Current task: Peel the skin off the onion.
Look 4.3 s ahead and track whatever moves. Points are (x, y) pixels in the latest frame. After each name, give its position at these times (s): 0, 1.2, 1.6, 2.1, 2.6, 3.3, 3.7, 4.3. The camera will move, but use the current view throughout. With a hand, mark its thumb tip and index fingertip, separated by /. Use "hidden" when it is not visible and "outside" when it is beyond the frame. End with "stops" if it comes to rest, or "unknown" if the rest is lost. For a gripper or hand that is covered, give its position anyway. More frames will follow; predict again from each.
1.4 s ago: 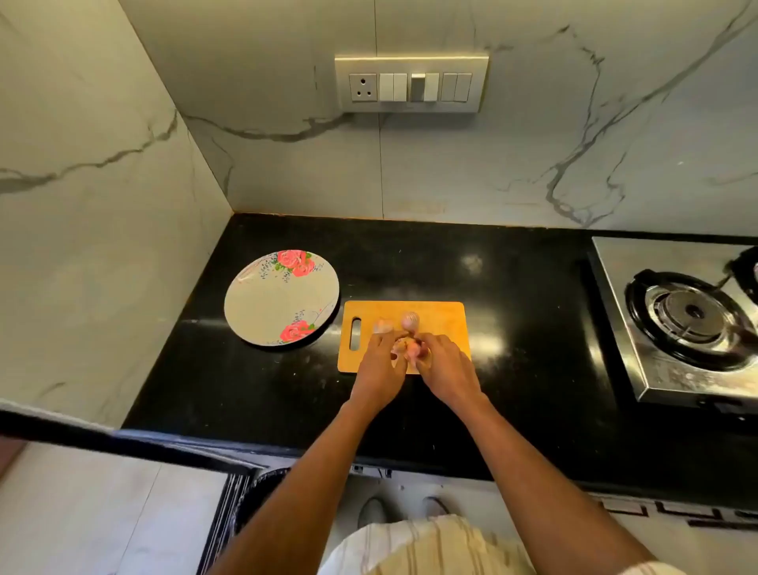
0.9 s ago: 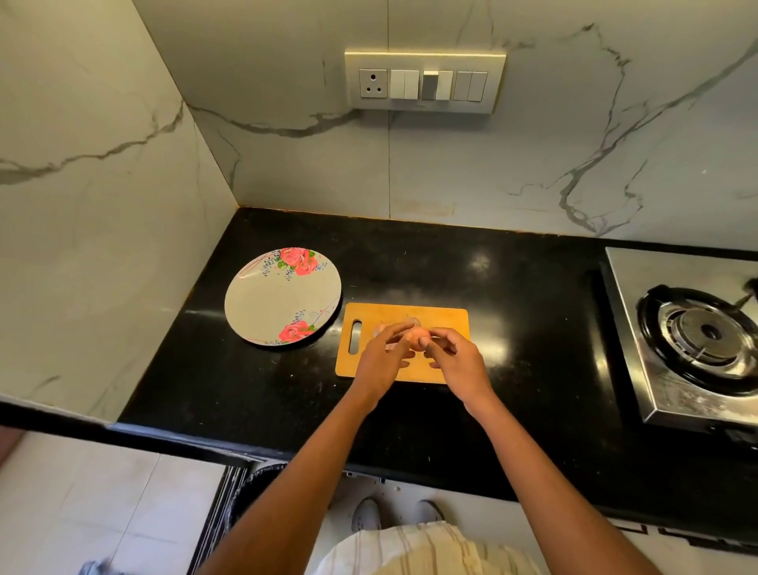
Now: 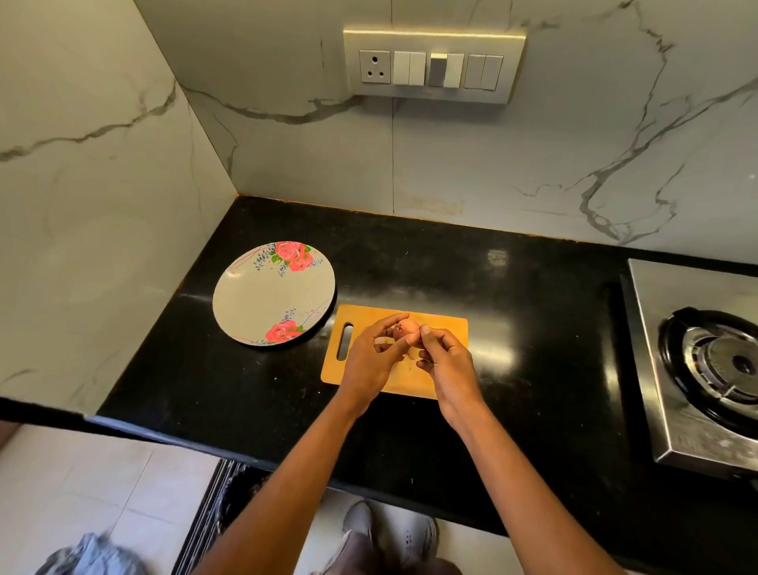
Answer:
small pink onion: (409, 330) (405, 318) (407, 347) (410, 316) (405, 331) (404, 329) (409, 330) (414, 333)
left hand: (412, 334)/(405, 312) (409, 333)/(404, 301) (413, 361)/(408, 334) (412, 326)/(411, 307) (410, 348)/(404, 318) (400, 335)/(405, 311) (407, 338)/(411, 316) (406, 338)/(413, 319)
right hand: (425, 327)/(413, 335) (415, 321)/(411, 305) (417, 343)/(412, 341) (422, 308)/(415, 307) (418, 325)/(413, 322) (405, 342)/(409, 320) (421, 330)/(417, 324) (418, 328)/(412, 327)

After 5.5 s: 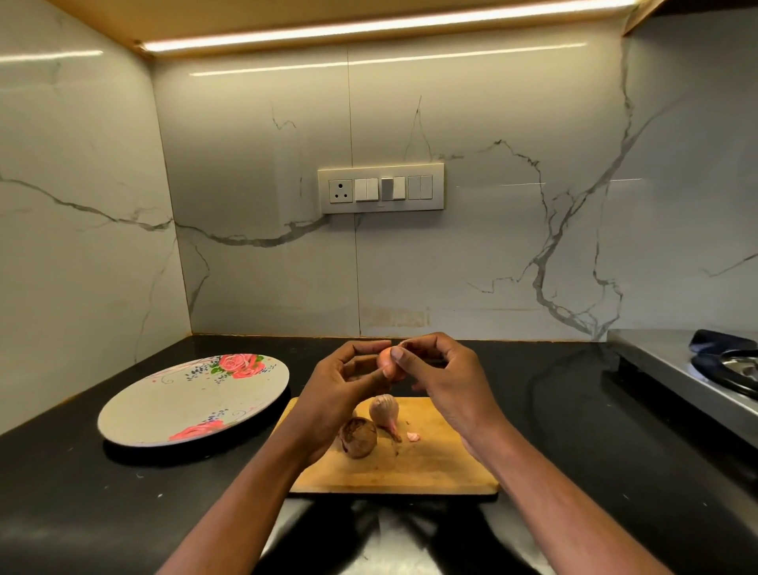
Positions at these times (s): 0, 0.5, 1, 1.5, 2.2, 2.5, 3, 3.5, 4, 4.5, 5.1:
left hand: (396, 370)/(391, 347) (395, 370)/(388, 348) (394, 363)/(392, 346) (379, 358)/(387, 345) (391, 367)/(386, 350) (380, 363)/(391, 356) (385, 362)/(386, 348) (386, 368)/(398, 358) (378, 365)/(392, 355) (395, 370)/(390, 349) (383, 367)/(391, 352)
right hand: (396, 348)/(399, 344) (410, 343)/(405, 344) (419, 333)/(413, 336) (405, 349)/(402, 348) (410, 349)/(413, 346) (416, 355)/(411, 346) (403, 363)/(395, 351) (419, 376)/(415, 365) (417, 381)/(406, 360) (425, 387)/(402, 358) (414, 363)/(408, 356)

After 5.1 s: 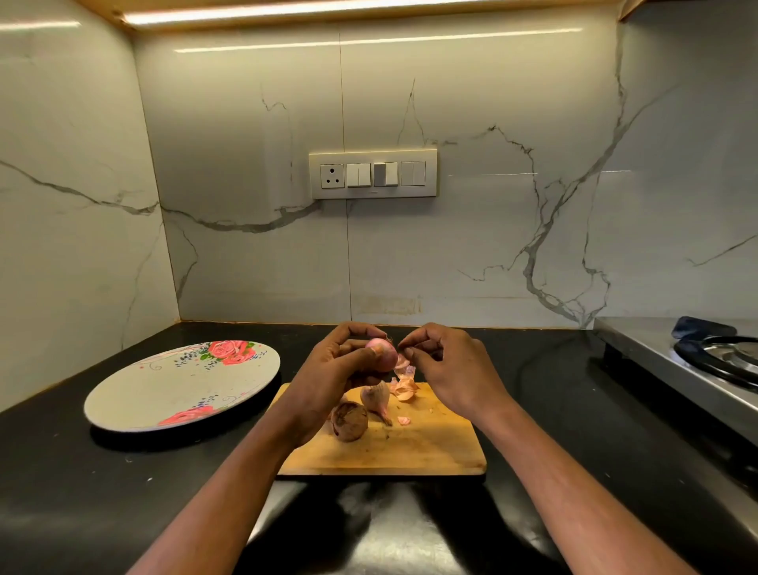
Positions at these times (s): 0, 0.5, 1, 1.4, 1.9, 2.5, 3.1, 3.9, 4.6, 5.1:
small pink onion: (380, 354) (378, 349) (375, 348) (376, 348) (377, 349) (379, 351) (380, 350) (351, 337) (383, 356) (383, 352)
left hand: (375, 352)/(382, 337) (371, 348)/(383, 334) (377, 348)/(376, 330) (370, 343)/(375, 333) (379, 351)/(379, 331) (374, 351)/(381, 333) (390, 360)/(384, 331) (355, 338)/(342, 319) (390, 365)/(386, 338) (383, 353)/(385, 332)
right hand: (405, 348)/(399, 342) (397, 340)/(391, 335) (409, 357)/(399, 350) (378, 370)/(386, 336) (397, 350)/(394, 344) (398, 375)/(392, 354) (399, 349)/(395, 342) (420, 338)/(420, 339) (400, 350)/(397, 345) (421, 328)/(410, 336)

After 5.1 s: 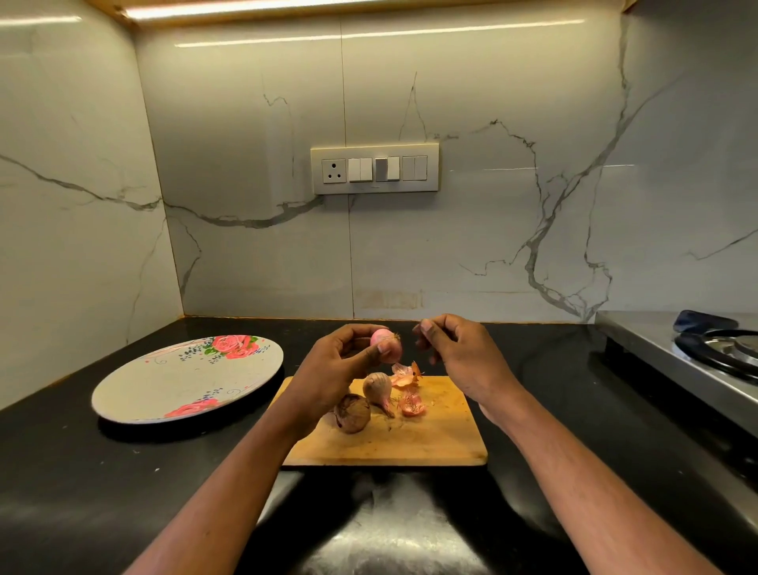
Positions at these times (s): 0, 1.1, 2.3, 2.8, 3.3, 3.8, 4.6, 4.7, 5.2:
small pink onion: (385, 345) (379, 337) (375, 330) (380, 334) stops
left hand: (385, 346)/(387, 326) (378, 336)/(381, 329) (381, 339)/(372, 319) (387, 348)/(376, 322) (388, 349)/(378, 322) (391, 362)/(382, 326) (391, 347)/(383, 320) stops
right hand: (423, 321)/(412, 329) (393, 341)/(392, 330) (392, 336)/(393, 326) (402, 328)/(400, 333) (399, 336)/(400, 337) (409, 330)/(400, 343) (404, 326)/(398, 329) (411, 322)/(404, 325) (399, 337)/(398, 333)

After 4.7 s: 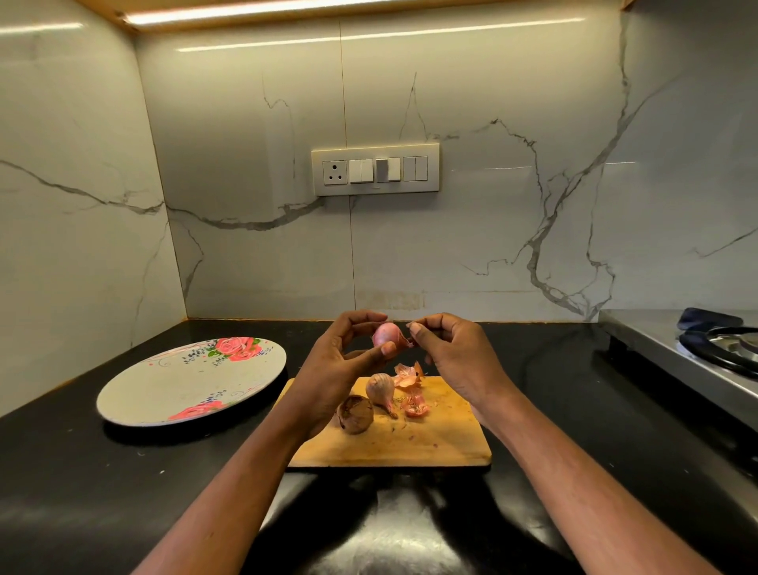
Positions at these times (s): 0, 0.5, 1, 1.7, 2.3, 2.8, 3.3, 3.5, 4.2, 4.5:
left hand: (393, 349)/(386, 319) (388, 350)/(384, 320) (387, 348)/(380, 325) (386, 344)/(381, 323) (387, 344)/(380, 324) (379, 337)/(378, 320) (381, 336)/(378, 321) (379, 336)/(380, 317) (374, 333)/(380, 314) (366, 333)/(378, 312)
right hand: (412, 323)/(406, 326) (401, 338)/(400, 334) (404, 327)/(400, 331) (405, 323)/(401, 320) (406, 327)/(404, 322) (399, 329)/(395, 319) (404, 327)/(403, 318) (403, 325)/(401, 317) (413, 318)/(414, 311) (409, 350)/(404, 350)

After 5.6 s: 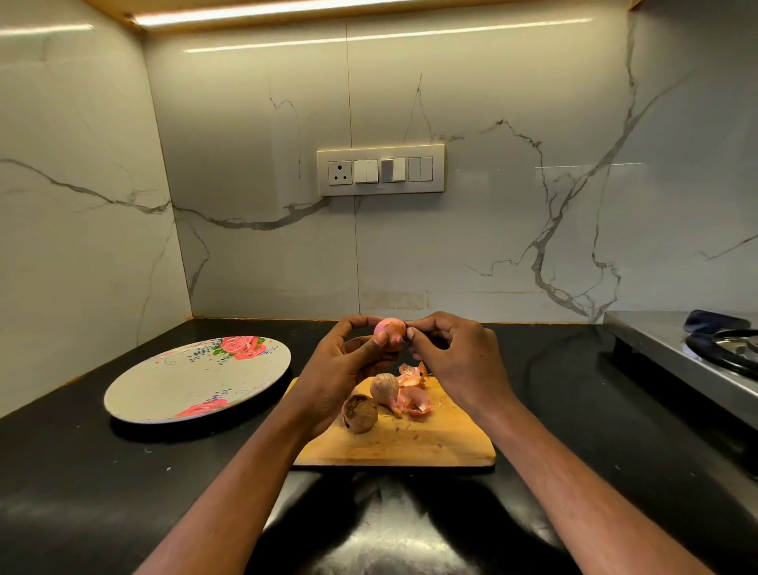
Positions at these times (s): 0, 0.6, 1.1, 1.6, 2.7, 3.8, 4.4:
left hand: (385, 340)/(384, 321) (386, 341)/(387, 321) (385, 343)/(389, 323) (375, 335)/(385, 319) (383, 340)/(392, 325) (374, 328)/(385, 317) (382, 336)/(387, 322)

